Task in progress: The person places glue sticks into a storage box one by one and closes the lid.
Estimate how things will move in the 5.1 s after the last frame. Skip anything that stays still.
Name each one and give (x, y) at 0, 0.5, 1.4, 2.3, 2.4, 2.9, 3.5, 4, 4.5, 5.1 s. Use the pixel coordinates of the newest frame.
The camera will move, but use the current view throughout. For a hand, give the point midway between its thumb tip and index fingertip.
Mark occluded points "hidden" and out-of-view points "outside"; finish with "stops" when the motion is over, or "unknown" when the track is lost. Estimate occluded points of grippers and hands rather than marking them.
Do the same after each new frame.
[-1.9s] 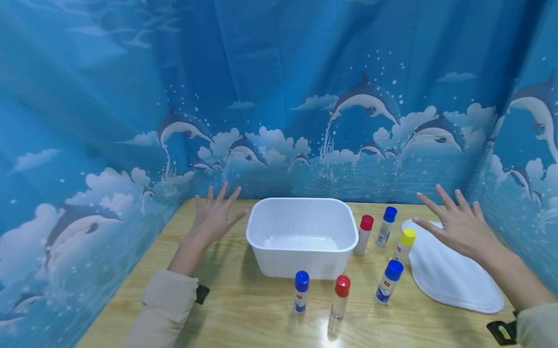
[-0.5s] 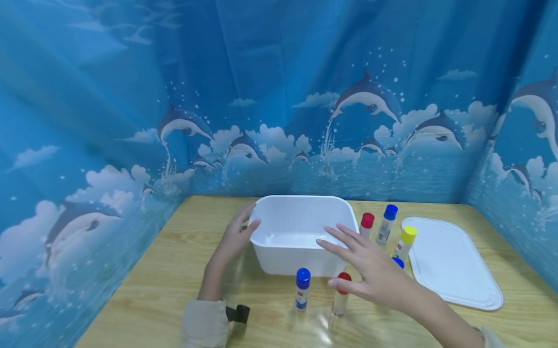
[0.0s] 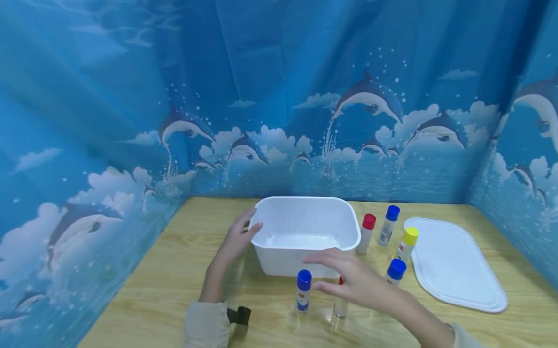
blue-capped glue stick: (303, 291) (303, 291) (301, 287) (294, 254) (292, 248) (285, 217) (281, 214) (279, 226) (279, 236) (276, 241)
right hand: (308, 273) (301, 278) (297, 271) (291, 235) (290, 228) (283, 196) (277, 194) (276, 209) (275, 225) (273, 233)

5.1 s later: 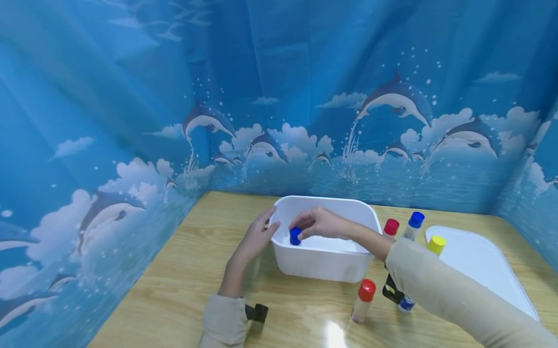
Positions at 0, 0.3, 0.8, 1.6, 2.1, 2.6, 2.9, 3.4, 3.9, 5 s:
red-capped glue stick: (364, 301) (364, 301) (364, 301) (364, 301) (364, 301) (363, 301) (362, 301) (359, 286) (356, 251) (328, 216)
right hand: (293, 232) (292, 234) (293, 234) (342, 226) (367, 275) (363, 284) (363, 284) (361, 266) (358, 228) (327, 194)

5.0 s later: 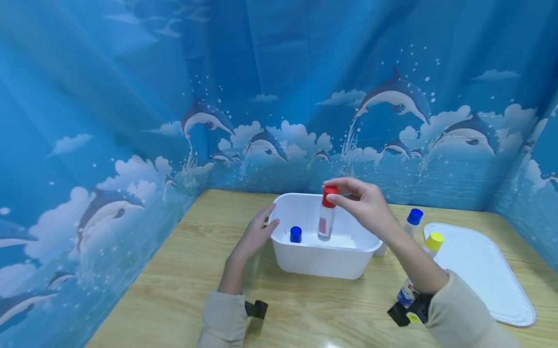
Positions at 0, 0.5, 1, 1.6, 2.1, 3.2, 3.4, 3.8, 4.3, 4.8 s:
red-capped glue stick: (327, 214) (320, 223) (317, 232) (315, 238) stops
blue-capped glue stick: (410, 291) (410, 291) (410, 291) (410, 291) (410, 291) (410, 291) (410, 291) (410, 291) (422, 284) (421, 285)
right hand: (326, 191) (316, 206) (313, 219) (311, 231) (311, 234) (340, 217) (366, 218) (408, 238) (418, 267) (416, 270)

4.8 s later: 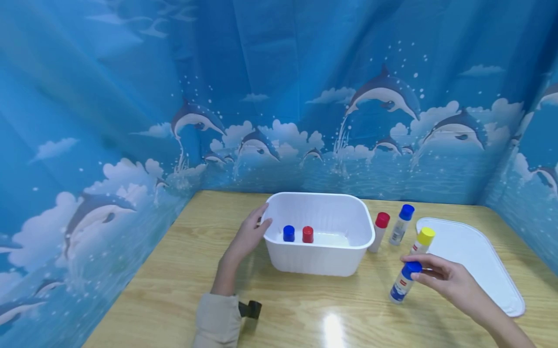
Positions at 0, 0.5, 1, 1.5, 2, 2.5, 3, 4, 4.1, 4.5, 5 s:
blue-capped glue stick: (405, 281) (403, 278) (401, 254) (397, 225) (380, 203) (355, 206) (337, 221) (330, 236) stops
right hand: (407, 266) (406, 258) (405, 233) (401, 202) (385, 180) (356, 184) (336, 202) (326, 227) (326, 228) (325, 234) (325, 234)

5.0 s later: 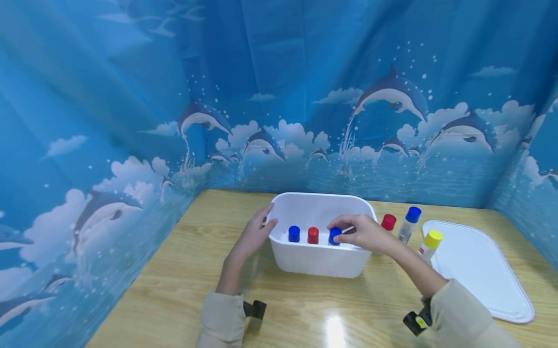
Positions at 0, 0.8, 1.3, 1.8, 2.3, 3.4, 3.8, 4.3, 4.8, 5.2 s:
yellow-capped glue stick: (427, 249) (427, 249) (427, 249) (427, 249) (428, 251) (427, 238) (417, 223) (395, 201) (358, 194) (335, 194)
right hand: (330, 235) (331, 234) (378, 216) (440, 227) (434, 235) (433, 219) (427, 200) (401, 178) (359, 170) (336, 173)

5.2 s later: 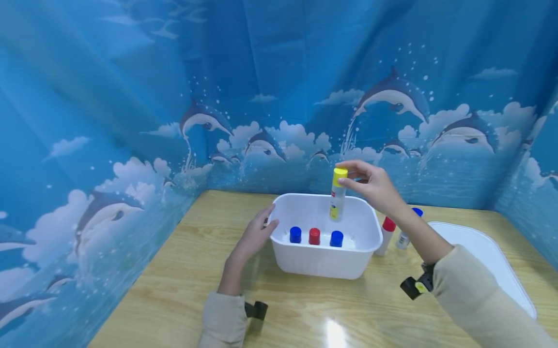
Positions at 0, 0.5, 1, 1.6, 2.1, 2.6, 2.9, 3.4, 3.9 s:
yellow-capped glue stick: (337, 195) (320, 204) (315, 215) (314, 223) stops
right hand: (338, 173) (319, 187) (312, 204) (311, 218) (311, 220) (316, 215) (337, 205) (384, 204) (389, 217)

